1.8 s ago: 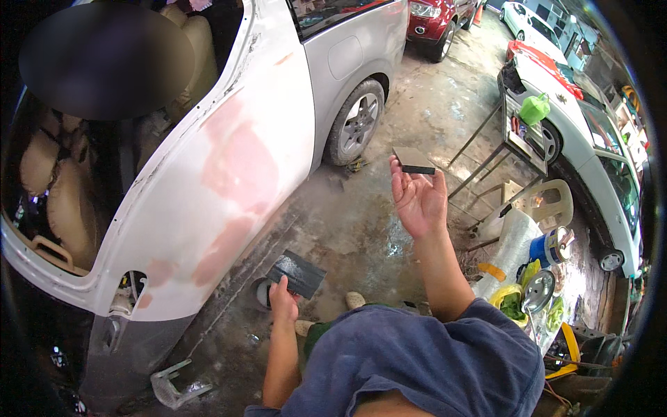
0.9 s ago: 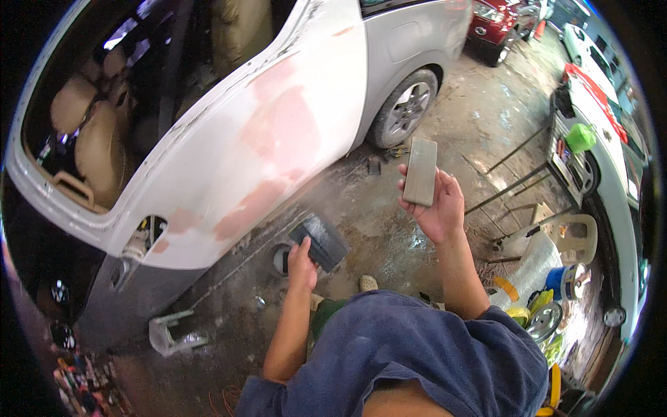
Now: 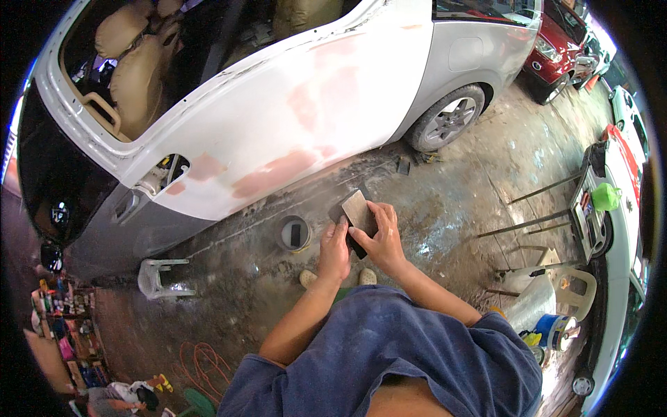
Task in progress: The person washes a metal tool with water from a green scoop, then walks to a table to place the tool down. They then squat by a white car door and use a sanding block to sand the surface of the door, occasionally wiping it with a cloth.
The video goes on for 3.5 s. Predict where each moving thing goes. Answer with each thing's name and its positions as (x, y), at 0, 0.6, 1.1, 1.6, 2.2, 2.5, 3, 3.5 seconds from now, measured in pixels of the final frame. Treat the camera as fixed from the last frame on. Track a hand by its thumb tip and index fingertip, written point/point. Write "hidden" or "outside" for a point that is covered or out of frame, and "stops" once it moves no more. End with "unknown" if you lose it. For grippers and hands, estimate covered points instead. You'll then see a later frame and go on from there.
sanding block with tan face: (359, 212) (340, 212) (289, 223) (277, 241) (257, 243) (263, 253) (257, 250) (246, 231)
dark sandpaper sheet: (351, 224) (335, 220) (290, 223) (277, 241) (257, 243) (263, 253) (257, 249) (246, 230)
yellow-green cloth: hidden hidden hidden hidden hidden hidden (311, 236) (297, 221)
left hand: (341, 218)/(348, 214) (334, 219)/(335, 214) (284, 220)/(288, 217) (267, 243)/(274, 242) (251, 251)/(252, 246) (257, 258)/(259, 255) (250, 252)/(252, 251) (240, 232)/(241, 236)
right hand: (355, 231)/(369, 204) (345, 230)/(353, 198) (305, 224)/(292, 209) (297, 228)/(288, 224) (305, 238)/(301, 236) (311, 235)/(308, 233) (305, 241)/(306, 241) (296, 227)/(290, 229)

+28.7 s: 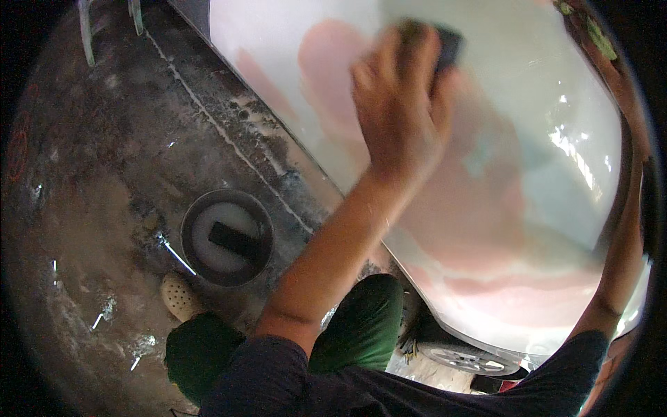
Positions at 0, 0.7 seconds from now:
sanding block with tan face: (430, 52) (442, 140)
dark sandpaper sheet: (436, 50) (445, 138)
left hand: (455, 85)/(435, 37) (453, 150)/(439, 110)

